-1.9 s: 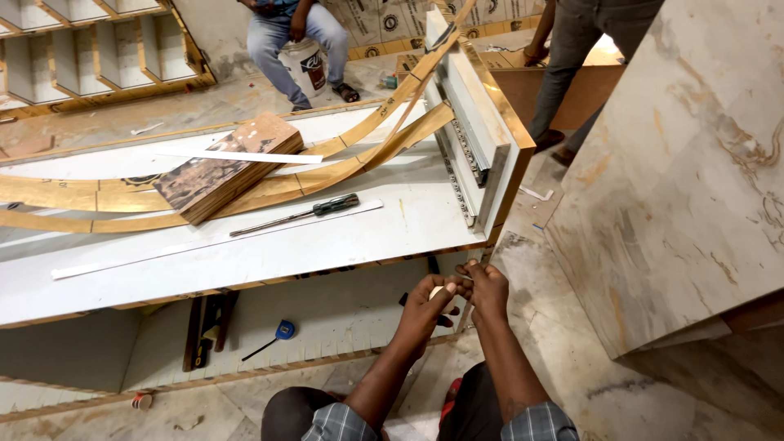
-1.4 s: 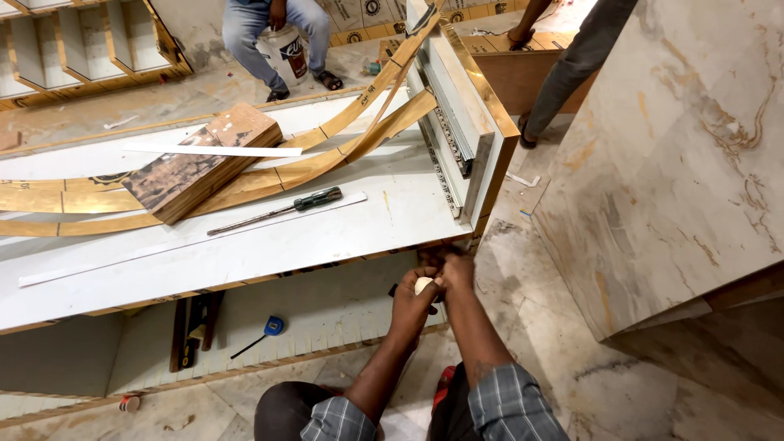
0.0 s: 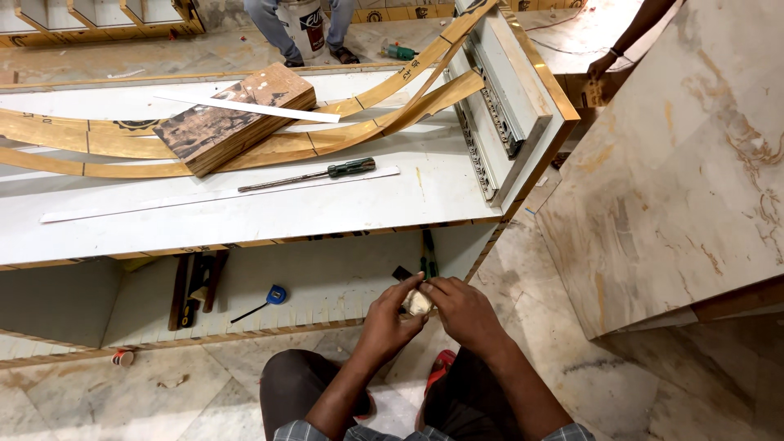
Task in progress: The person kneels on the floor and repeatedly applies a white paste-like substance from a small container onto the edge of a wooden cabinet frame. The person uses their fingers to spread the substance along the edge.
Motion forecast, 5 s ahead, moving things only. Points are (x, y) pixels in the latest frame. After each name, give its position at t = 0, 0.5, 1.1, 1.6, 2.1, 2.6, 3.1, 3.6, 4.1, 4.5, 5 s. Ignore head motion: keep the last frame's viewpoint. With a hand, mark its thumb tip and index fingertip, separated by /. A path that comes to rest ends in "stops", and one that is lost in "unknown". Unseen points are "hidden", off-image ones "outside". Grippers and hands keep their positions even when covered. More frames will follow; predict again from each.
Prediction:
cream ball of wadded masking tape: (418, 303) (417, 296) (450, 291) (471, 283) (468, 203) (467, 205) (464, 209) (468, 208) (471, 204) stops
left hand: (425, 317)/(421, 271) (425, 307)/(418, 285) (446, 285)/(446, 291) (478, 280)/(484, 269) (487, 200)/(471, 197) (485, 204)/(473, 201) (483, 210)/(466, 209) (489, 206)/(474, 203) (492, 202)/(476, 200) stops
right hand: (436, 300)/(423, 282) (439, 299)/(431, 280) (448, 307)/(455, 269) (472, 301)/(490, 261) (518, 216)/(502, 213) (506, 211)/(499, 207) (502, 206)/(495, 206) (506, 213)/(503, 211) (507, 211)/(503, 206) (504, 210)/(502, 200) (505, 218)/(505, 199)

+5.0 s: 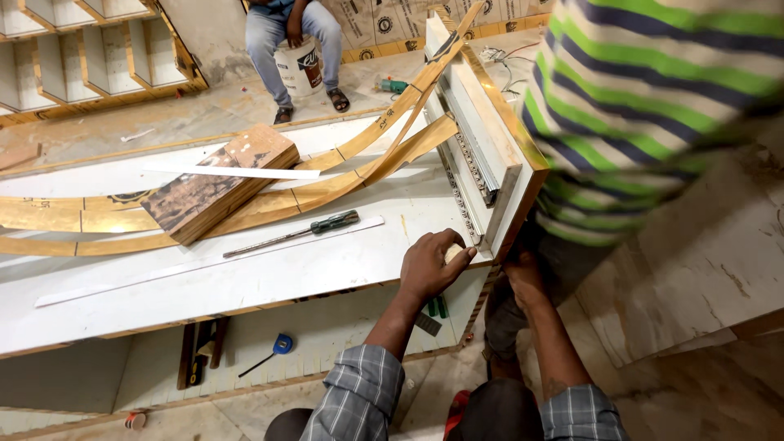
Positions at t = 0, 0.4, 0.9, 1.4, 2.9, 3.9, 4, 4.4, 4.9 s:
cream ball of wadded masking tape: (454, 254) (452, 253) (450, 251) (450, 253) (437, 295) (428, 344) (428, 344) (427, 342) (428, 359)
left hand: (474, 251)/(460, 249) (473, 250)/(458, 249) (471, 249)/(459, 250) (471, 251)/(458, 250) (426, 268)/(444, 276) (425, 365)/(433, 320) (432, 354)/(434, 322) (416, 335)/(424, 327) (409, 348)/(429, 333)
right hand: (499, 256)/(498, 237) (502, 250)/(496, 248) (517, 265)/(512, 263) (499, 267)/(498, 257) (451, 355)/(456, 357) (457, 340)/(456, 344) (458, 340)/(456, 343) (452, 346)/(449, 347) (448, 370)/(453, 328)

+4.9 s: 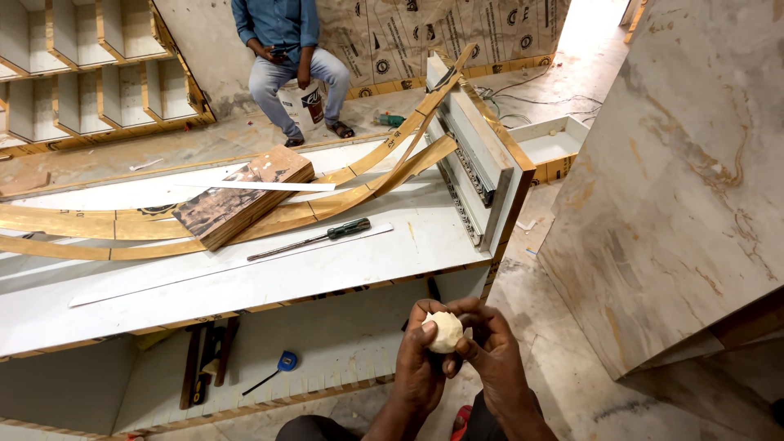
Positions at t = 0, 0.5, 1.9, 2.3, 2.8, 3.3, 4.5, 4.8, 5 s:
cream ball of wadded masking tape: (443, 332) (463, 340) (479, 348) (484, 339) (491, 329) (495, 321) (496, 315) stops
left hand: (427, 318)/(443, 309) (436, 322)/(454, 309) (486, 345)/(485, 329) (496, 334)/(496, 325) (506, 324)/(506, 316) (513, 315)/(504, 303) (517, 312)/(484, 275) stops
right hand: (462, 340)/(463, 309) (458, 359)/(476, 327) (494, 276)/(487, 268) (491, 269)/(486, 265) (484, 274)/(482, 262) (485, 272)/(483, 263) (479, 271)/(476, 265) (481, 271)/(478, 267) (484, 264)/(480, 261)

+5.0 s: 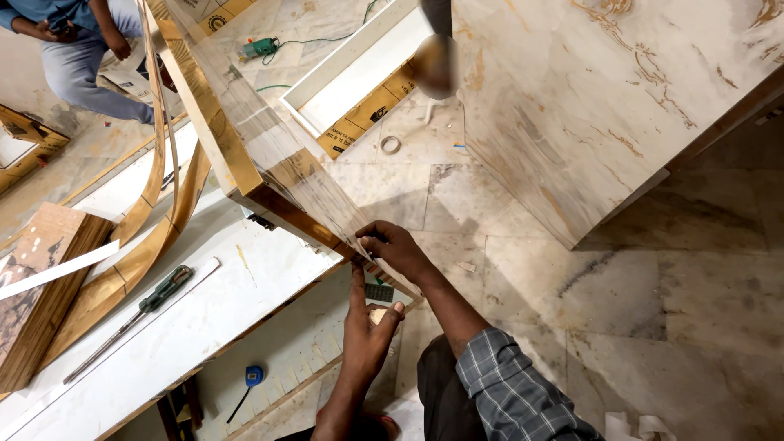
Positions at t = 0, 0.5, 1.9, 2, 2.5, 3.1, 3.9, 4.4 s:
cream ball of wadded masking tape: (379, 316) (379, 314) (348, 364) (344, 361) (316, 373) (288, 390) (288, 399) (285, 411)
short strip of masking tape: hidden hidden (379, 275) (373, 279) (352, 311) (322, 356) (308, 407) hidden
left hand: (397, 304)/(354, 266) (397, 305)/(356, 266) (345, 351)/(351, 336) (346, 354)/(352, 338) (317, 367)/(325, 354) (289, 402)/(285, 364) (268, 407)/(284, 373) (253, 415)/(276, 395)
right hand: (365, 241)/(361, 238) (368, 243)/(370, 240) (386, 282)/(383, 273) (383, 288)/(379, 278) (336, 322)/(346, 315) (337, 355)/(335, 358) (317, 407)/(315, 407) (305, 422)/(309, 415)

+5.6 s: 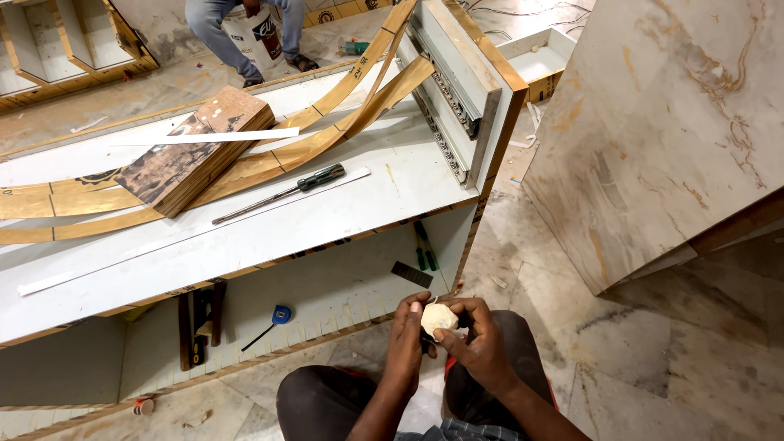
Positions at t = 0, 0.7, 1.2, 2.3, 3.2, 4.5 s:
cream ball of wadded masking tape: (439, 320) (460, 312) (473, 307) hidden hidden hidden
left hand: (412, 303)/(428, 298) (445, 298)/(454, 305) (466, 280)/(476, 295) (461, 227)/(458, 227) (461, 223)/(457, 224) (461, 224)/(459, 235)
right hand: (439, 332)/(451, 312) (458, 302)/(457, 306) (480, 268)/(484, 268) (460, 269)/(469, 241) stops

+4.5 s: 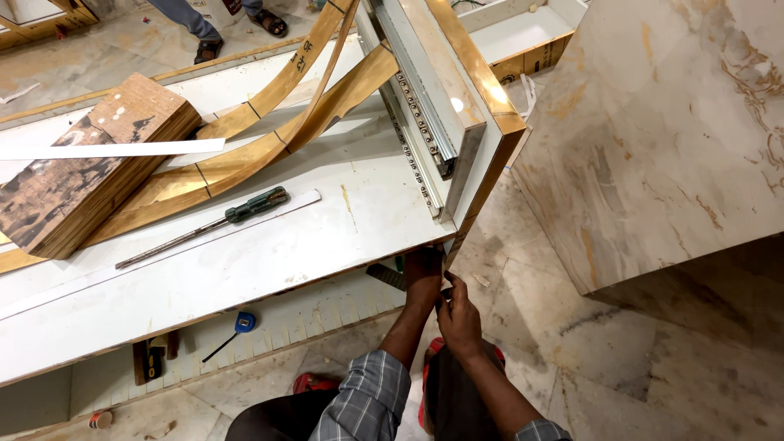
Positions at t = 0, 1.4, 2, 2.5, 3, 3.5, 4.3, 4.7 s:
cream ball of wadded masking tape: hidden hidden hidden (459, 284) (470, 315) (441, 325) (388, 362) (373, 378)
curled strip of masking tape: hidden hidden hidden (468, 259) hidden hidden (403, 326) (378, 356)
left hand: (440, 246)/(438, 257) (442, 243)/(431, 236) (445, 283)/(441, 275) (469, 291)/(465, 288) (472, 293)/(469, 298) (447, 327)/(448, 312) (406, 382)/(382, 319) (398, 407)/(351, 315)
right hand: (442, 298)/(449, 271) (438, 293)/(448, 273) (455, 288)/(449, 286) (461, 263)/(468, 253) (474, 247)/(469, 240) (507, 284)/(511, 278) (426, 343)/(417, 327) (413, 369)/(394, 354)

